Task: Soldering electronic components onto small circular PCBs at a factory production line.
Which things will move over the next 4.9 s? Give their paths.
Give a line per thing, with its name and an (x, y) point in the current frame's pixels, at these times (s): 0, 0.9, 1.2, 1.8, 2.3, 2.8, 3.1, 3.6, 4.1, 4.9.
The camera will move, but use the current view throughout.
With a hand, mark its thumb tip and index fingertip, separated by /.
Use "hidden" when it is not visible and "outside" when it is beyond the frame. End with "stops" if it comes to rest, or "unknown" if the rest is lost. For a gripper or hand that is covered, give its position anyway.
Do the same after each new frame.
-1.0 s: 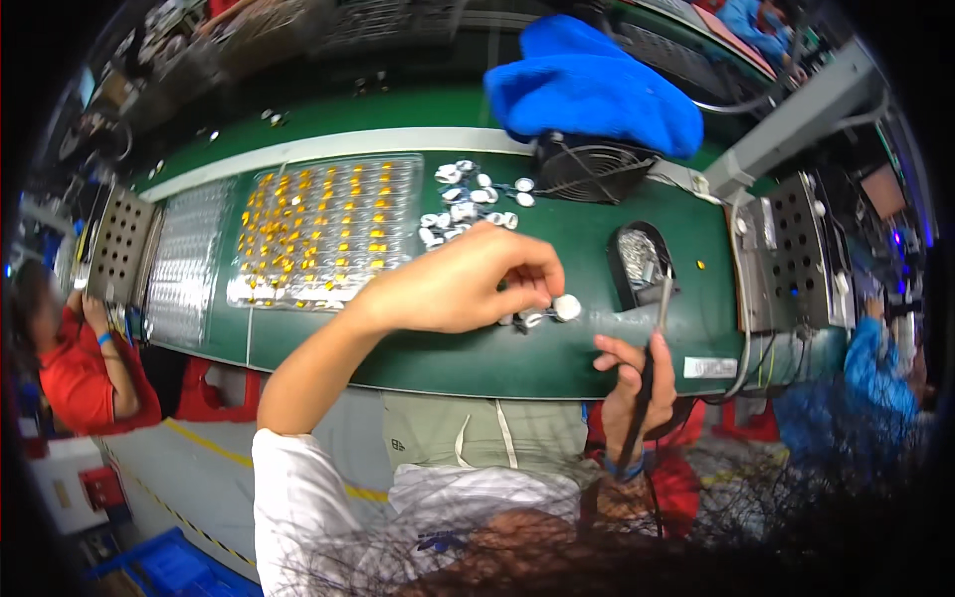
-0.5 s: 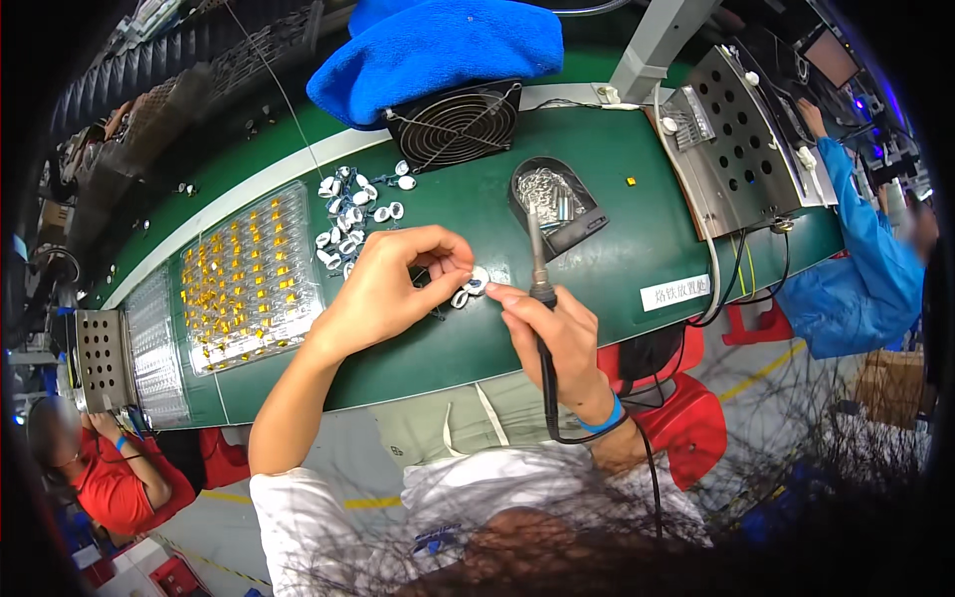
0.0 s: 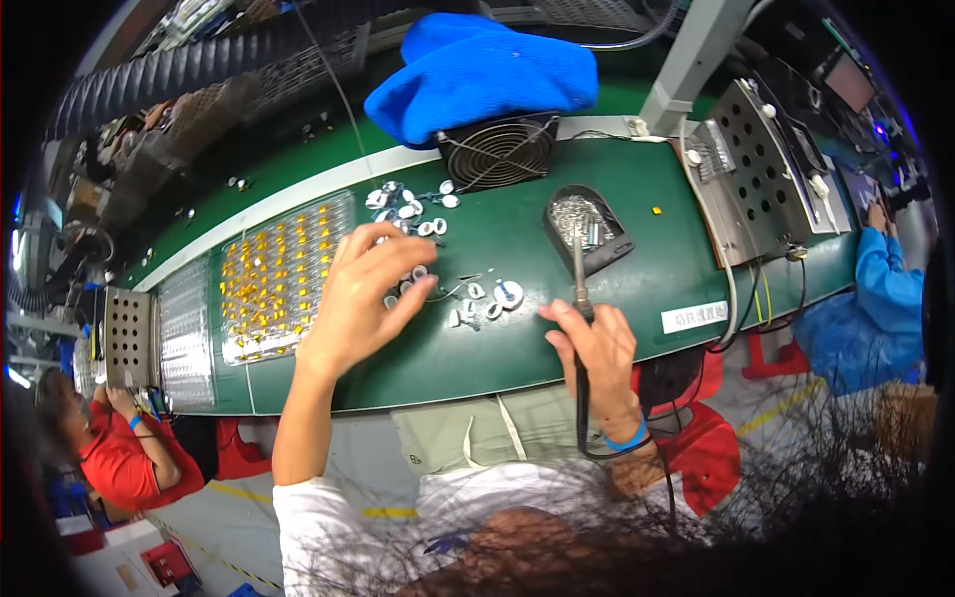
soldering iron with black handle: (582, 325) (567, 368) (565, 367) (567, 369) (568, 367) (584, 356) (584, 355) (580, 356) (581, 358) (569, 370)
small yellow component: hidden hidden hidden hidden hidden hidden hidden (265, 285) (299, 263) (504, 292)
left hand: (426, 284)/(431, 258) (480, 313)/(485, 306) (485, 316)/(488, 306) (483, 312)/(489, 303) (445, 317)/(448, 299) (269, 301)/(268, 287) (269, 307)/(272, 290) (264, 294)/(261, 274) (299, 280)/(293, 257) (491, 290)/(502, 284)
right hand: (550, 332)/(558, 300) (550, 370)/(567, 350) (549, 370)/(566, 350) (552, 371)/(566, 352) (556, 371)/(573, 349) (562, 362)/(583, 336) (562, 359)/(583, 333) (556, 360)/(579, 332) (555, 361)/(579, 334) (548, 373)/(571, 351)

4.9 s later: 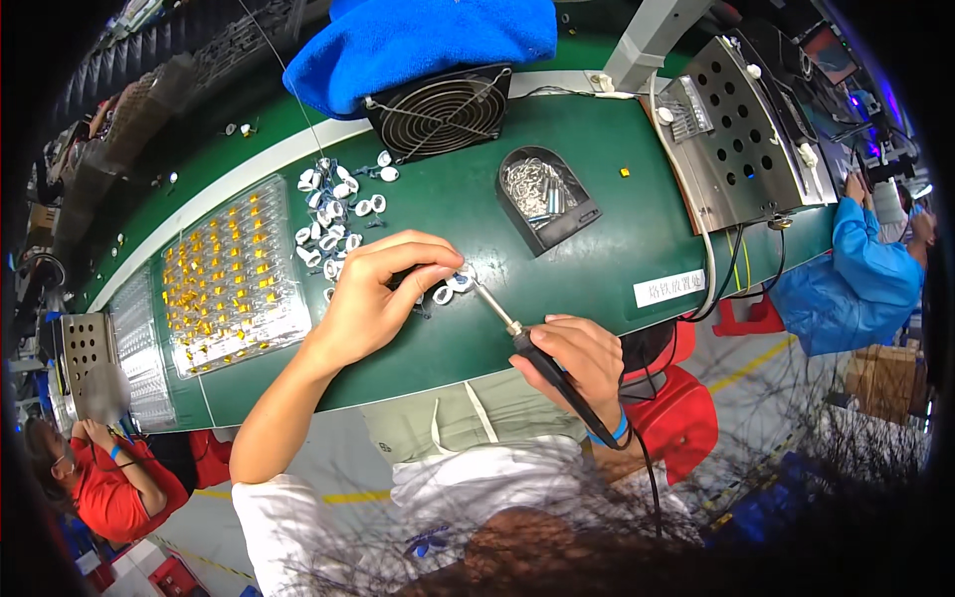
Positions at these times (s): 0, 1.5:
left hand: (440, 271)/(452, 262) (447, 282)/(456, 239)

